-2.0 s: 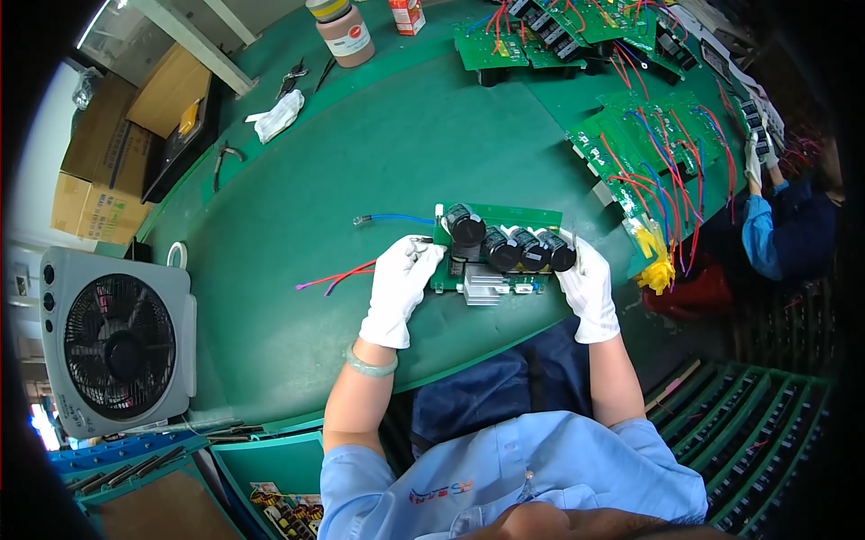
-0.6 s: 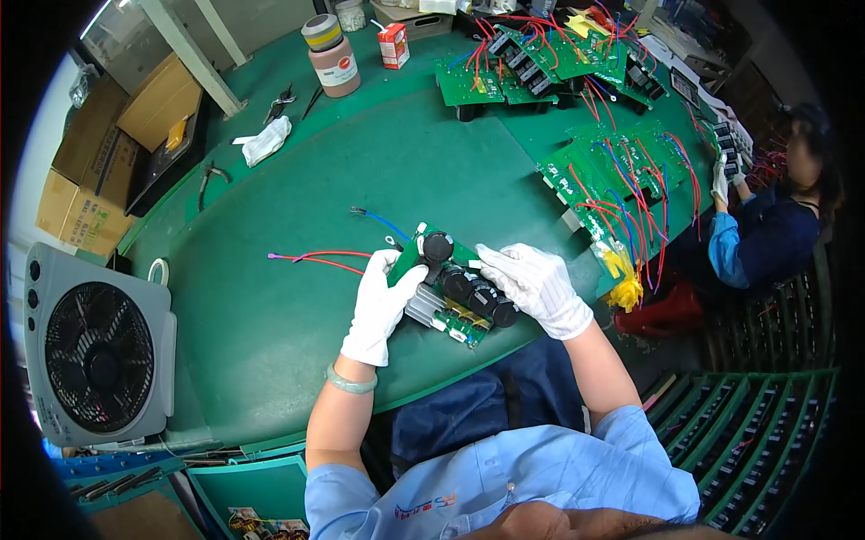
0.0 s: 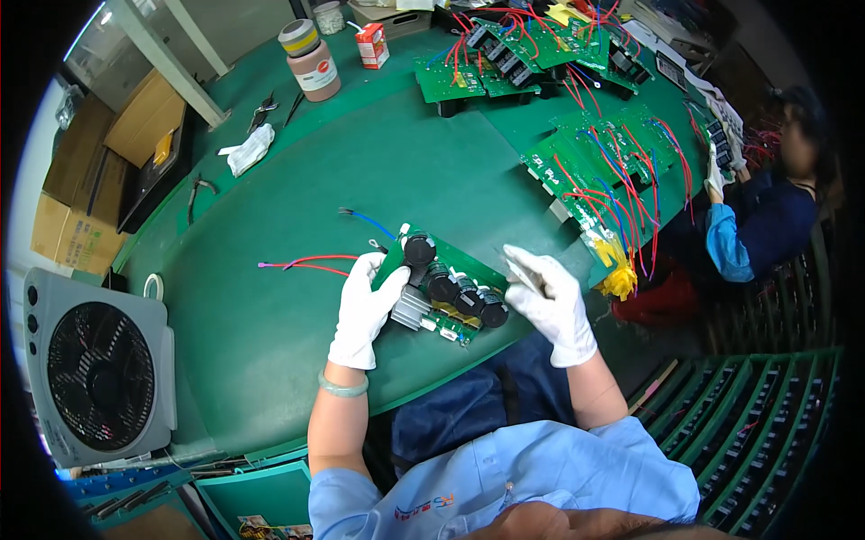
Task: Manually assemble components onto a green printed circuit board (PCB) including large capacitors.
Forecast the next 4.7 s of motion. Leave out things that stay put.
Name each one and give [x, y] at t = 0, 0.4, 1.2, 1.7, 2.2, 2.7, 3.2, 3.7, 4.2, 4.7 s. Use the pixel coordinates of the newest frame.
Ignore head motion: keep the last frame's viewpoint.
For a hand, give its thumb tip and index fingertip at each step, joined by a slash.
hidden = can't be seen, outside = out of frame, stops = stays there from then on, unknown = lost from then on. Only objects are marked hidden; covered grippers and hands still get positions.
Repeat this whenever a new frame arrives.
green circuit board with four large black capacitors: [442, 286] [444, 272] stops
small metal blade knife: [527, 277] [506, 274] [480, 309] [466, 295] [462, 293] [477, 296] [571, 293] [504, 279] [506, 285] [523, 293]
strip of yellow tape: [457, 315] hidden hidden hidden hidden hidden [460, 285] stops
left hand: [406, 271]/[393, 263] [391, 265]/[390, 259] [407, 274]/[387, 248] [402, 277]/[377, 248] [403, 277]/[379, 249] [403, 278]/[379, 248] [397, 268]/[377, 244] [396, 266]/[380, 243] [399, 267]/[382, 244] [401, 259]/[392, 245]
right hand: [507, 299]/[512, 252] [492, 290]/[491, 253] [491, 318]/[491, 294] [488, 311]/[482, 294] [487, 312]/[475, 291] [504, 317]/[495, 292] [580, 310]/[586, 291] [522, 295]/[518, 275] [523, 295]/[522, 277] [534, 305]/[536, 291]

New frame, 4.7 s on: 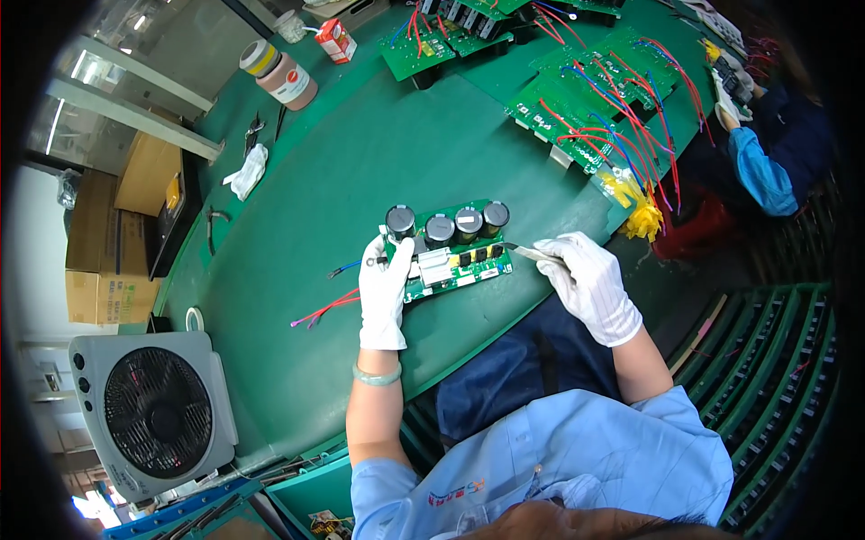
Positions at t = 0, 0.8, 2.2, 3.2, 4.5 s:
small metal blade knife: [532, 254] [472, 307] [511, 293] [496, 275] [526, 274]
right hand: [547, 264]/[545, 249] [488, 313]/[484, 299] [537, 293]/[520, 266] [528, 282]/[507, 261] [540, 282]/[535, 265]

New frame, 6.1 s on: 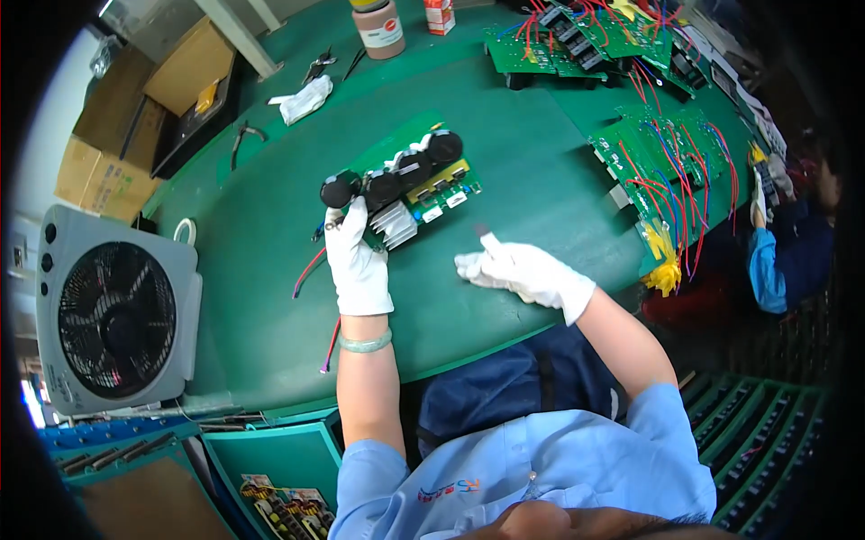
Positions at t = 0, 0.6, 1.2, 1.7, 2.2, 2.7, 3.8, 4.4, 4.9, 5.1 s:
green circuit board with four large black capacitors: [403, 181] [488, 234] [493, 238] [490, 236] [489, 234] [486, 236] [485, 236] [480, 239] [491, 239] [493, 240]
small metal blade knife: [489, 243] [549, 273] [541, 277] [553, 330] [666, 294] [672, 304] [582, 258] [582, 257] [540, 275] [536, 276]
strip of yellow tape: [438, 180] [512, 249] [517, 256] [515, 254] [511, 251] [509, 252] [507, 251] [504, 247] [513, 256] [516, 256]
left hand: [359, 203]/[354, 187] [453, 222]/[447, 203] [455, 228]/[445, 202] [452, 226]/[443, 202] [447, 220]/[446, 202] [449, 222]/[444, 206] [447, 222]/[436, 206] [447, 218]/[430, 208] [466, 225]/[452, 202] [472, 228]/[457, 201]
right hand: [485, 261]/[473, 269] [554, 292]/[560, 272] [551, 286]/[555, 276] [565, 336]/[563, 328] [663, 303]/[666, 293] [667, 314]/[677, 307] [561, 264]/[546, 259] [561, 264]/[546, 258] [542, 282]/[544, 270] [543, 284]/[549, 276]

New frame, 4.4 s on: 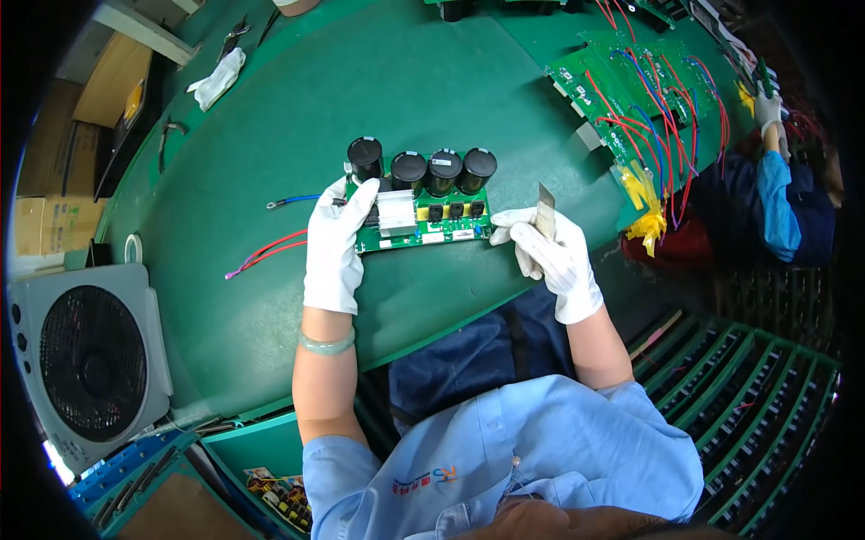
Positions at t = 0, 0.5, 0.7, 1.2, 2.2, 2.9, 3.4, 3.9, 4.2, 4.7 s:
small metal blade knife: [545, 216] [493, 241] [489, 242] [487, 244] [486, 242] [487, 245] [490, 243] [490, 243] [480, 252] [517, 271]
strip of yellow tape: [450, 209] [459, 222] stops
left hand: [374, 186]/[359, 175] [396, 193]/[380, 166] [402, 196]/[384, 165] [402, 200]/[372, 165] stops
right hand: [519, 226]/[501, 220] [497, 250]/[498, 235] [498, 251]/[505, 242] [500, 252]/[505, 246] [496, 251]/[503, 245] [497, 252]/[504, 245] [500, 253]/[507, 245] [499, 254]/[504, 245] [499, 260]/[504, 251] [504, 272]/[505, 265]

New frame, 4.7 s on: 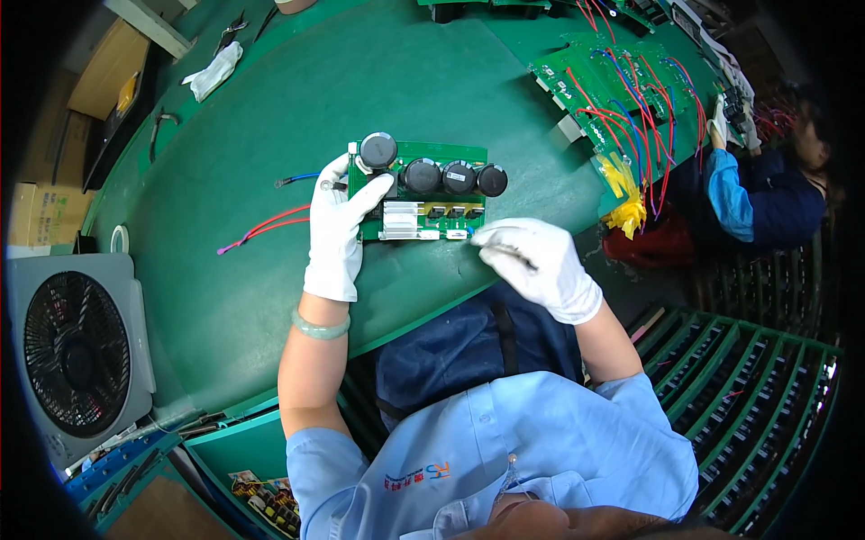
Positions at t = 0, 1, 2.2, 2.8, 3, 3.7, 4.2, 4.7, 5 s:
green circuit board with four large black capacitors: [422, 189] [429, 202] [435, 171] [424, 166] [398, 156] [401, 188] [412, 195] stops
small metal blade knife: [503, 251] [563, 191] [540, 173] [533, 173] [535, 172] [544, 187] [486, 227] [491, 253] [485, 267]
strip of yellow tape: [451, 207] [457, 225] hidden hidden hidden [427, 206] [425, 212] [448, 213] [446, 215]
left hand: [388, 180]/[362, 151] [398, 191]/[373, 156] [414, 165]/[409, 107] [414, 162]/[404, 94] [391, 145]/[361, 114] [364, 171]/[361, 167] [380, 181]/[370, 172] stops
right hand: [490, 253]/[491, 245] [528, 200]/[536, 166] [524, 181]/[509, 170] [519, 183]/[503, 168] [522, 183]/[505, 172] [528, 200]/[506, 189] [484, 243]/[449, 229] [487, 257]/[455, 242] [488, 269]/[475, 275]

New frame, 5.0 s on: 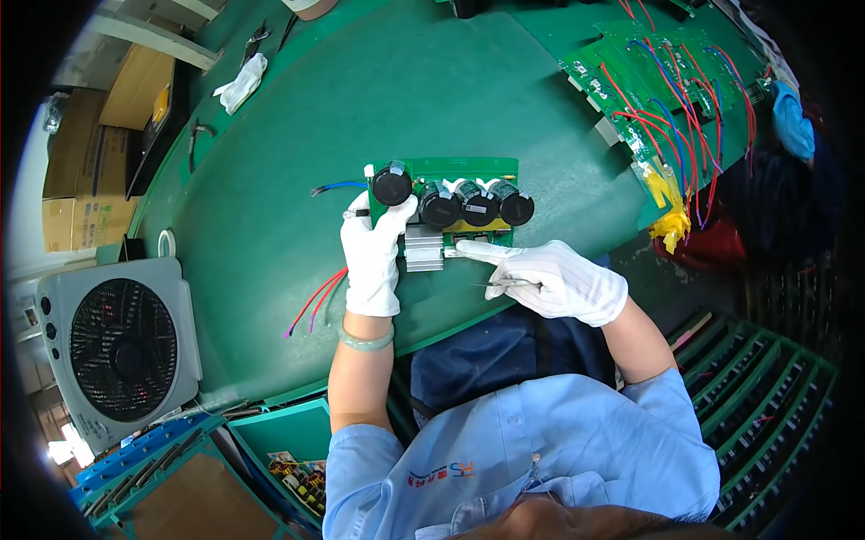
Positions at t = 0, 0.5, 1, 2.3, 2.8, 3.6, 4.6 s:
green circuit board with four large black capacitors: [445, 211] [444, 210] [444, 207] [451, 205] [452, 202] [456, 200] [443, 193]
small metal blade knife: [514, 282] [545, 253] [511, 300] [544, 217] [544, 212] [551, 216] [625, 267]
strip of yellow tape: [477, 227] [471, 226] [474, 223] [476, 224] [481, 223] [486, 221] [578, 236]
left hand: [411, 199]/[399, 189] [407, 197]/[396, 185] [406, 193]/[397, 183] [407, 192]/[394, 173] [416, 190]/[404, 175] [423, 189]/[411, 175] [408, 182]/[401, 172]
right hand: [517, 284]/[503, 290] [541, 252]/[529, 252] [530, 290]/[523, 287] [548, 231]/[545, 212] [540, 221]/[545, 208] [533, 226]/[543, 211] [599, 263]/[618, 268]

